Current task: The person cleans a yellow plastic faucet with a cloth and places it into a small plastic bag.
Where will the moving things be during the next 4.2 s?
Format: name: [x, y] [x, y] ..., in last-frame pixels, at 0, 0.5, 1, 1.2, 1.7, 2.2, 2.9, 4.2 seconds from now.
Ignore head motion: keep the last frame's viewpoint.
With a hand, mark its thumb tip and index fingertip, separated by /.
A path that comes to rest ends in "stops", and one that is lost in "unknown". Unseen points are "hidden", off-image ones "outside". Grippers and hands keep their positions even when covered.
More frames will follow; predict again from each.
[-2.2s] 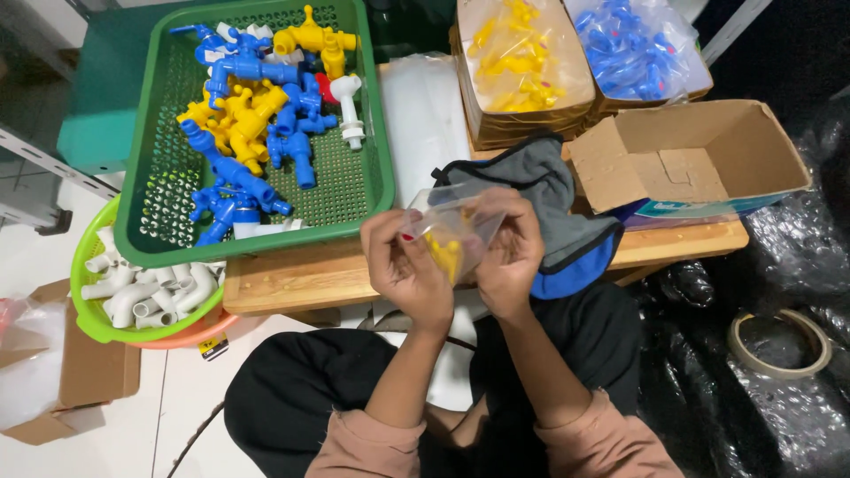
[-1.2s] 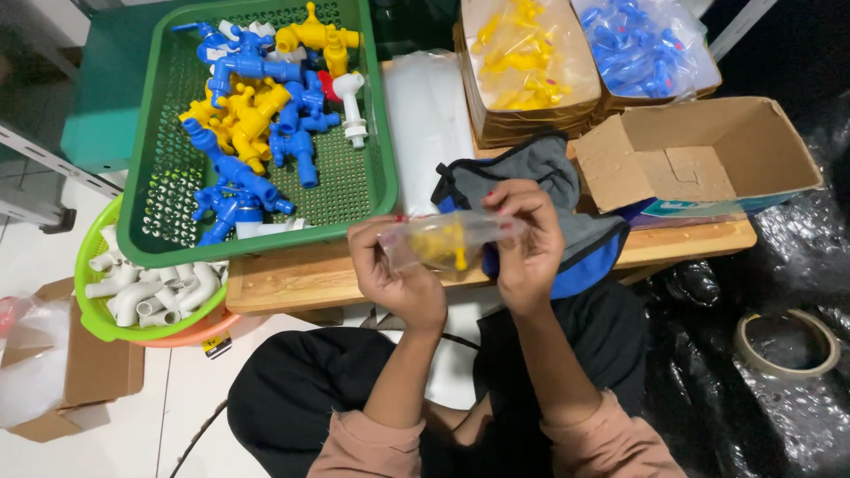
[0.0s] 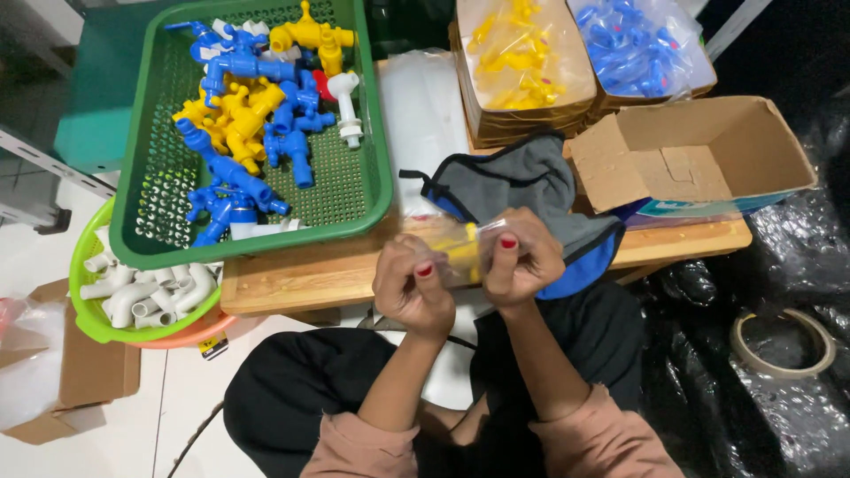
yellow plastic faucet in a small clear bag: [458, 254] [448, 267] [447, 269] [448, 267] [444, 272] [447, 280] [439, 275] [530, 43]
left hand: [425, 266]/[443, 260] [423, 275]/[438, 289] [431, 273]/[442, 290] [423, 270]/[440, 287] [454, 271]/[411, 226] [460, 317]/[462, 285] [447, 311]/[435, 267] outside/[496, 61]
right hand: [507, 232]/[486, 242] [490, 248]/[486, 269] [491, 250]/[491, 267] [489, 248]/[485, 258] [478, 245]/[478, 252] [473, 247]/[471, 250] [479, 255]/[488, 213] [534, 40]/[569, 18]

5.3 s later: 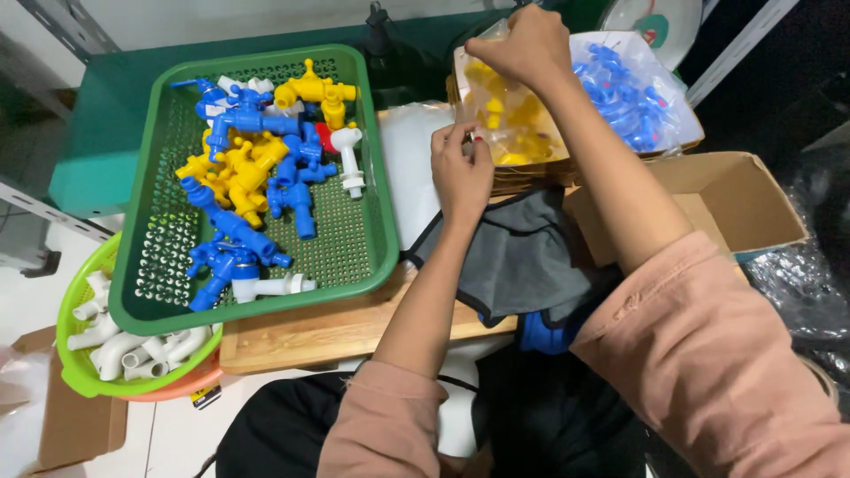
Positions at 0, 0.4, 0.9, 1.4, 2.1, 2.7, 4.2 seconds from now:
yellow plastic faucet in a small clear bag: [494, 86] [485, 74] [476, 101] [472, 98] [475, 105] [475, 105] [481, 100]
left hand: [475, 142]/[480, 128] [481, 147]/[495, 134] [482, 149]/[497, 138] [482, 147]/[494, 139] [477, 148]/[489, 142] [473, 144]/[484, 139] [479, 151]/[492, 141]
right hand: [471, 45]/[517, 57] [464, 20]/[496, 33] [448, 59]/[487, 69] [456, 110]/[457, 34] [476, 120]/[468, 64] [470, 113]/[462, 45] [509, 147]/[512, 150]

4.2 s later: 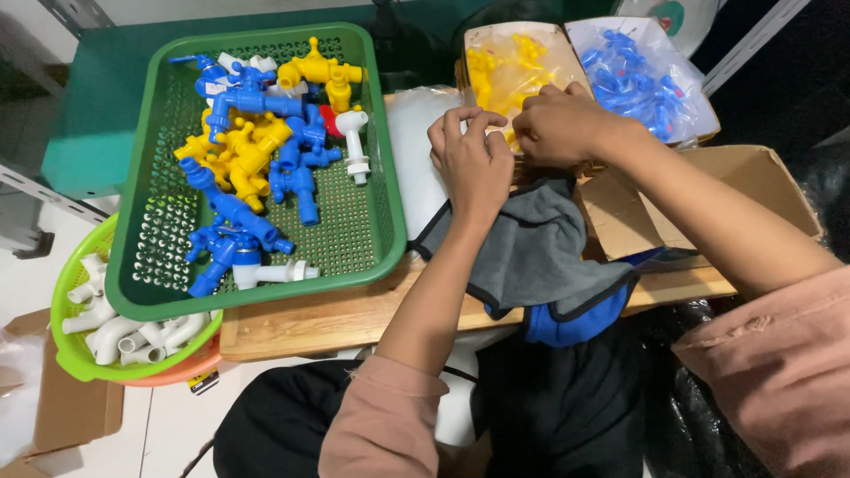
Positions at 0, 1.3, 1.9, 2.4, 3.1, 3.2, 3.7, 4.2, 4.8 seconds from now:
yellow plastic faucet in a small clear bag: [497, 86] [505, 106] stops
white faucet with red handle: [352, 138] [352, 138] [357, 135] [361, 133] [342, 148] [333, 153] [431, 186] [469, 252] [452, 280]
left hand: [492, 140]/[506, 130] [492, 126]/[504, 107] [407, 132]/[412, 116] [343, 205]/[340, 189] [334, 206]/[334, 194] [328, 196]/[330, 176] [379, 191]/[340, 129] [470, 311]/[459, 278] [465, 292]/[459, 278]
right hand: [521, 137]/[523, 141] [521, 124]/[537, 138] [398, 133]/[381, 104] [353, 173]/[356, 166] [348, 162]/[340, 152] [346, 154]/[331, 137] [485, 195]/[476, 194] [519, 223]/[502, 236] [492, 248]/[481, 249]

